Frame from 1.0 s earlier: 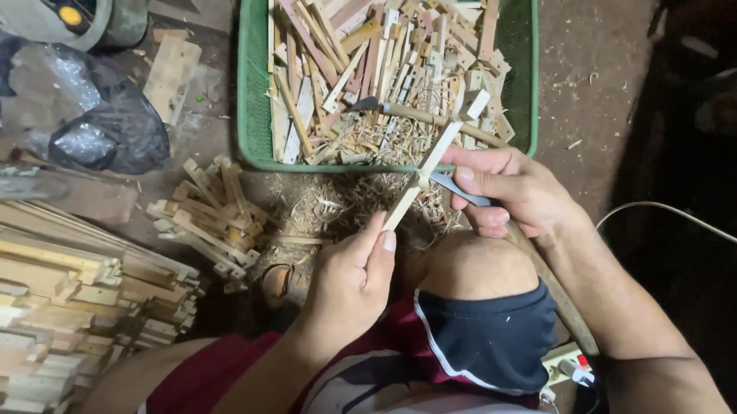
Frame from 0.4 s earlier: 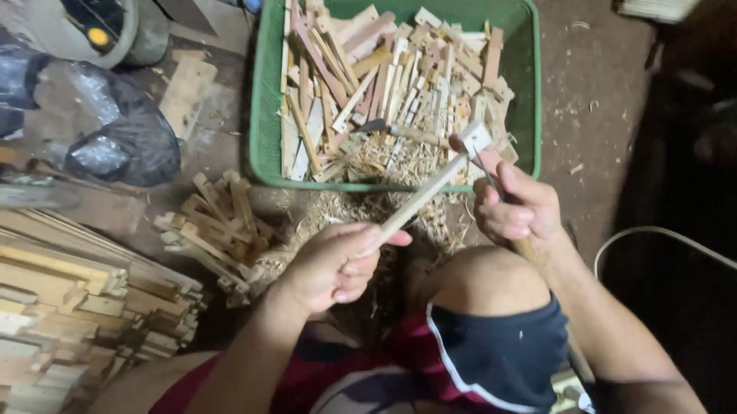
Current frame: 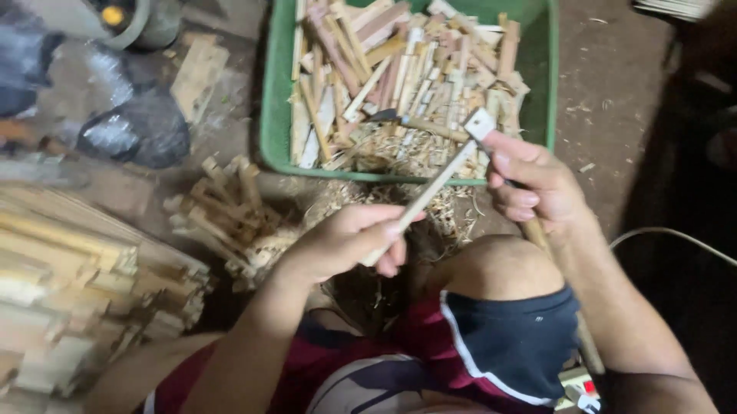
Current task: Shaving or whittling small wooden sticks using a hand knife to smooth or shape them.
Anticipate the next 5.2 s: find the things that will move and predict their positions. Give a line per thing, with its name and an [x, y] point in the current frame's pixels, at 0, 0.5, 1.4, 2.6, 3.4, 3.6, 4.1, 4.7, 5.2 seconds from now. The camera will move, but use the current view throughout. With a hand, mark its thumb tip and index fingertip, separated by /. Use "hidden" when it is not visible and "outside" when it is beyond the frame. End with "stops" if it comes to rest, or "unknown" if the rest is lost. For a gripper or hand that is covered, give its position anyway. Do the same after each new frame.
long-handled carving knife: [536, 235] [423, 200] [438, 182] [389, 72] [531, 225] [550, 229] [543, 230] [551, 228] [550, 236]
pale wooden stick with square head: [428, 191] [265, 211] hidden hidden hidden hidden hidden hidden hidden
orange-yellow wooden stick with square head: hidden hidden hidden outside [401, 166] [434, 186] [468, 179] [441, 143] [448, 138]
left hand: [399, 228]/[416, 220] [281, 216]/[284, 208] [432, 165]/[430, 172] [338, 113]/[338, 109] [423, 133]/[430, 136] [461, 151]/[463, 162] [519, 155]/[507, 180] [468, 105]/[463, 126] [406, 163]/[403, 147]
right hand: [500, 165]/[483, 138] [346, 149]/[331, 144] [375, 116]/[372, 122] outside [510, 143]/[494, 147] [524, 145]/[506, 154] [503, 160]/[478, 131] [529, 147]/[506, 148] [533, 148]/[513, 141]

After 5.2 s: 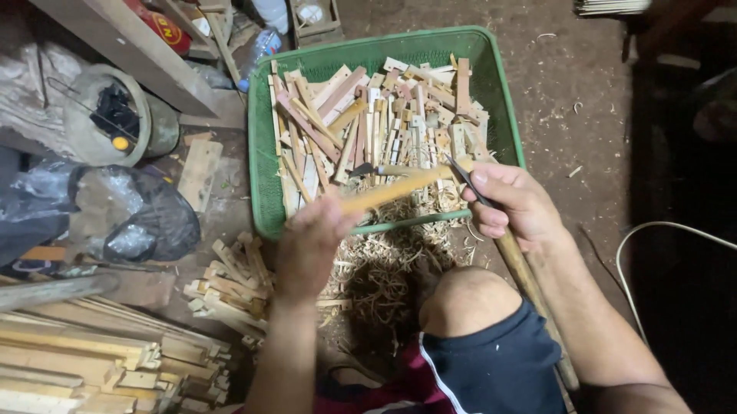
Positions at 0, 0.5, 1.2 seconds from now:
long-handled carving knife: [514, 260] [506, 264] [502, 271]
orange-yellow wooden stick with square head: [391, 191] [357, 223] [326, 233]
left hand: [358, 221]/[354, 207] [415, 221]/[402, 217] [422, 226]/[378, 228]
right hand: [476, 181]/[459, 177] [456, 197]/[438, 172] [436, 212]/[415, 195]

